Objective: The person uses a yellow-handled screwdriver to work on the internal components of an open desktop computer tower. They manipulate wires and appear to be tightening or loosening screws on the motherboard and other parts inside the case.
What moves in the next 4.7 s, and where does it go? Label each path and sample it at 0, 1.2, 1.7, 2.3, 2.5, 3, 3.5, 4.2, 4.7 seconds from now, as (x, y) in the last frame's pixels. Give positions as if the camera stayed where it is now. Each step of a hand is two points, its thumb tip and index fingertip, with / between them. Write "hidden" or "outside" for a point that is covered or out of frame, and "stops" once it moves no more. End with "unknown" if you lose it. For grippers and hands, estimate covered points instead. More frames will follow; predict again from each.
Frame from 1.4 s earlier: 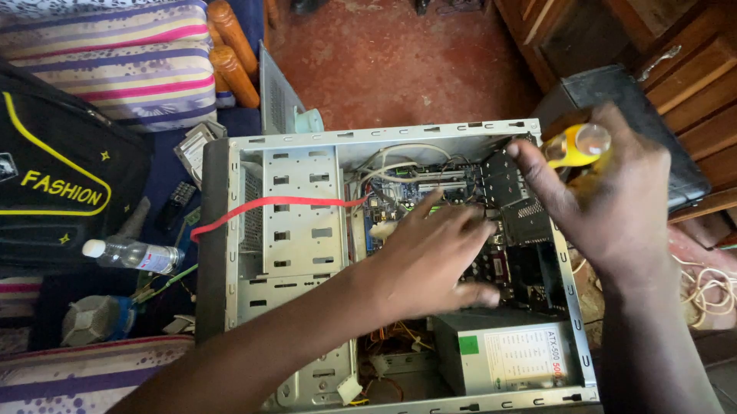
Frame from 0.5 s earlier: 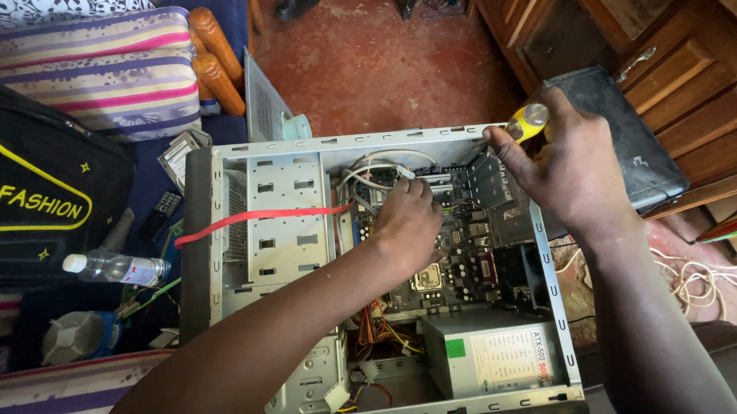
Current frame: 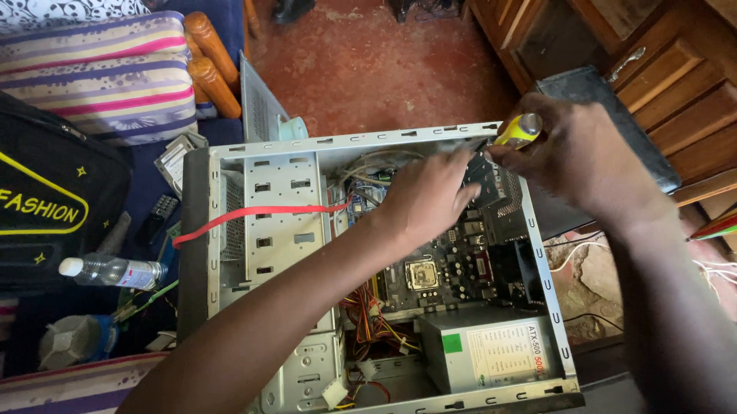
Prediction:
yellow-handled screwdriver: (507, 138) (498, 138) (507, 133) (518, 138) (516, 138) (517, 133) (523, 142) (478, 155) (417, 150)
red SATA cable: (257, 209) (257, 209) (257, 209) (257, 209) (257, 209) (257, 209) (257, 209) (257, 209) (240, 238)
left hand: (477, 190)/(470, 151) (487, 159)/(492, 140) (501, 172)/(481, 154) (452, 182)/(456, 193) (457, 188)/(458, 197) (457, 192)/(457, 196) (456, 193)/(459, 195) (375, 224)/(371, 199) (359, 213)/(358, 206)
right hand: (493, 152)/(513, 137) (502, 151)/(490, 137) (513, 143)/(498, 118) (516, 117)/(500, 113) (509, 115)/(507, 109) (519, 143)/(503, 118) (523, 149)/(512, 136) (496, 145)/(491, 136) (420, 145)/(424, 137)

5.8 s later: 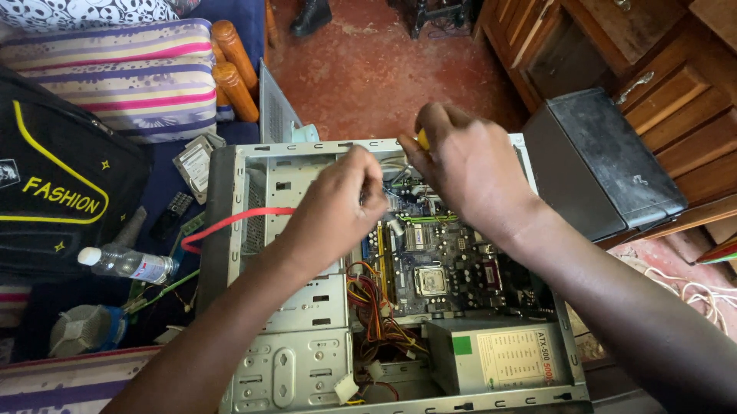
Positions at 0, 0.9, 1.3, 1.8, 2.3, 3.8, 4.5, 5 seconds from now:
yellow-handled screwdriver: (421, 143) (443, 165) (437, 162) (436, 159) (429, 157) (399, 152) (425, 149) (425, 156)
red SATA cable: (265, 210) (268, 195) (270, 203) (267, 209) (261, 208) (262, 208) (253, 216) (255, 211)
bunch of grey-white cables: (390, 170) (405, 175) (406, 165) (403, 166) (399, 166) (389, 178) (398, 166) (399, 171)
left hand: (376, 191)/(380, 184) (409, 179)/(417, 162) (402, 168)/(403, 169) (404, 175)/(401, 168) (402, 170)/(399, 165) (395, 177)/(393, 163) (409, 177)/(419, 135) (421, 176)/(414, 141)
right hand: (406, 140)/(426, 133) (435, 151)/(461, 159) (423, 153)/(443, 157) (419, 152)/(441, 154) (416, 150)/(437, 150) (383, 184)/(396, 141) (414, 153)/(416, 141) (392, 159)/(404, 145)

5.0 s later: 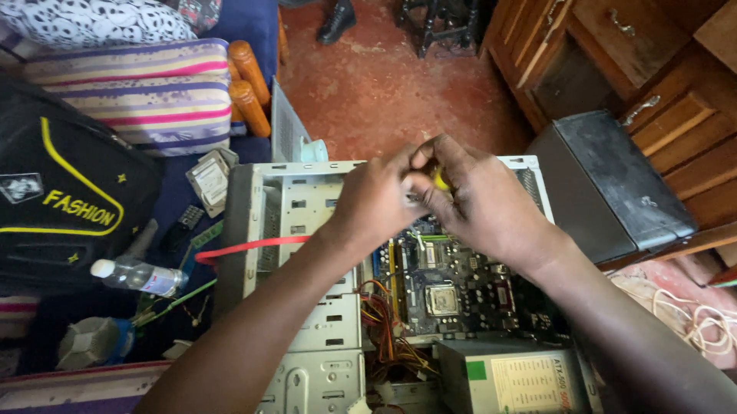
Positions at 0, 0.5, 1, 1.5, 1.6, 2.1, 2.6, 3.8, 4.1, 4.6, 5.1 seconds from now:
yellow-handled screwdriver: (438, 181) (440, 175) (454, 180) (454, 180) (447, 178) (455, 175) (474, 189) (476, 199) (460, 203) (442, 215) (464, 208)
red SATA cable: (279, 240) (278, 247) (297, 261) (290, 231) (291, 240) (292, 250) (292, 253) (296, 238) (284, 230) stops
left hand: (433, 200)/(426, 165) (438, 202)/(411, 179) (389, 244)/(391, 243) (397, 215)/(389, 228) (398, 221)/(393, 228) (405, 232)/(394, 236) (400, 225)/(397, 234) (376, 221)/(377, 227) (347, 220)/(368, 221) (360, 215)/(374, 215) (362, 230)/(380, 227)
right hand: (407, 185)/(418, 171) (433, 184)/(428, 179) (430, 185)/(434, 180) (437, 179)/(437, 172) (453, 193)/(435, 166) (451, 187)/(444, 171) (480, 181)/(475, 180) (482, 186)/(482, 190) (468, 192)/(465, 196) (445, 209)/(441, 202) (474, 198)/(471, 196)

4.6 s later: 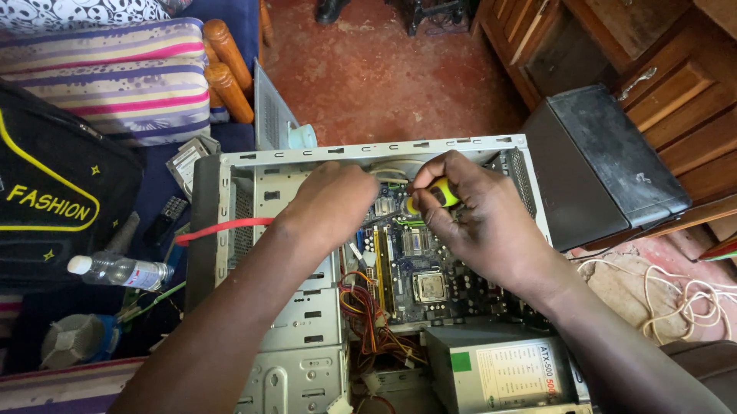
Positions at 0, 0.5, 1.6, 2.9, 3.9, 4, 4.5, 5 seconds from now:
yellow-handled screwdriver: (417, 202) (440, 195) (456, 175) (541, 185) (501, 189) (510, 185) (517, 181) (345, 143)
red SATA cable: (260, 221) (261, 226) (255, 239) (264, 219) stops
bunch of grey-white cables: (388, 175) (388, 174) (409, 172) (387, 176) stops
left hand: (338, 203)/(354, 202) (341, 218)/(361, 214) (404, 175)/(389, 191) (410, 215)/(410, 209) (418, 234)/(403, 199) (421, 233)/(408, 196) (415, 206)/(387, 213) (190, 240)/(202, 257)
right hand: (420, 196)/(416, 189) (450, 183)/(447, 181) (462, 168)/(466, 165) (597, 150)/(624, 148) (520, 172)/(528, 168) (542, 167)/(546, 161) (558, 140)/(580, 135) (359, 78)/(346, 93)

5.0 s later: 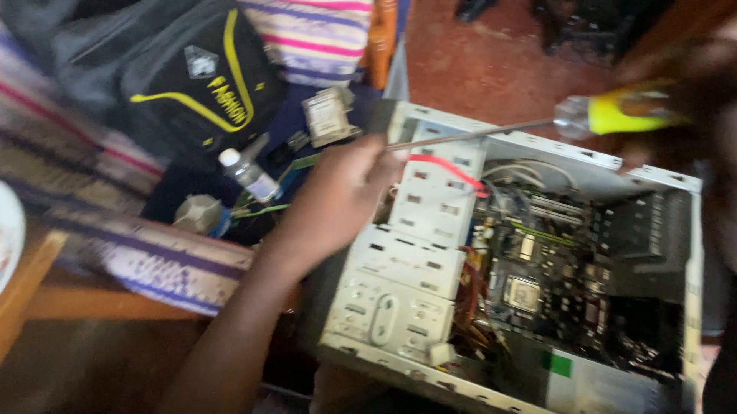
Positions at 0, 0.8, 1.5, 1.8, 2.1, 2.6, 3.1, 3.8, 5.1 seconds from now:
yellow-handled screwdriver: (572, 117) (333, 155) (608, 171) (715, 213) (708, 233) (695, 238) (658, 236) (656, 243) (625, 237)
red SATA cable: (438, 162) (438, 162) (438, 162) (387, 217) (417, 283) (441, 251) (541, 186) (496, 231) (496, 231)
bunch of grey-white cables: (516, 175) (516, 175) (516, 175) (516, 175) (522, 173) (532, 172) stops
bundle of multicoloured power wires: (470, 310) (470, 310) (470, 310) (470, 310) (470, 310) (470, 310) (470, 310) (503, 339) (503, 359)
left hand: (397, 159)/(388, 178) (310, 211)/(301, 210) (455, 149)/(446, 148) (530, 253)/(554, 207) (484, 260)/(494, 241) (519, 236)/(505, 221) (465, 263)/(529, 251) (461, 338)/(482, 290) (480, 368)/(473, 360)
right hand: (638, 58)/(597, 72) (351, 114)/(361, 115) (701, 106)/(714, 107) outside outside outside (725, 178)/(725, 187) (720, 187)/(719, 196) (655, 191)/(663, 196)

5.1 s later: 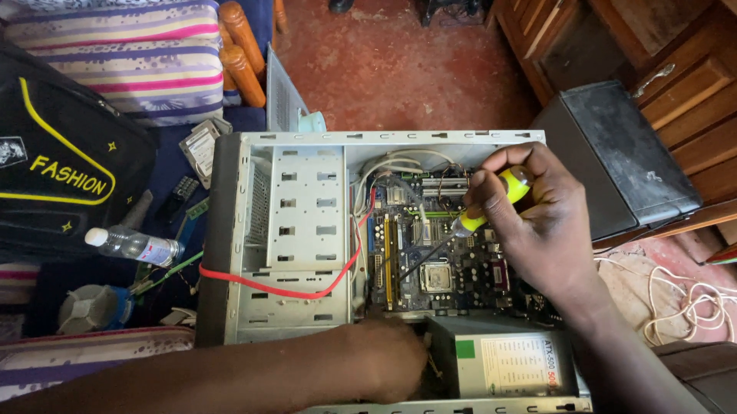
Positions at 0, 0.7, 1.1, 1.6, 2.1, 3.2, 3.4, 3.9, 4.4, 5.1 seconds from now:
yellow-handled screwdriver: (465, 224) (460, 219) (454, 212) (467, 204) (461, 227) (437, 287) (439, 288) (437, 293) (437, 321) (428, 315)
bundle of multicoloured power wires: (424, 356) (385, 381) (387, 320) (382, 338) (381, 365) (410, 355) (410, 353) (410, 357) (404, 364) (396, 373)
left hand: (403, 374)/(401, 364) (384, 378)/(382, 383) (394, 392)/(397, 382) (389, 277)/(423, 250) (392, 359)/(382, 329) (407, 385)/(403, 371) (407, 384)/(404, 367) (405, 384)/(401, 372) (431, 343)/(407, 338) (400, 321)/(404, 329)
right hand: (475, 173)/(485, 175) (475, 164)/(482, 172) (469, 164)/(478, 164) (478, 154)/(487, 157) (476, 180)/(483, 179) (438, 274)/(438, 266) (438, 277)/(439, 267) (438, 284)/(439, 274) (417, 342)/(450, 329) (397, 343)/(435, 324)

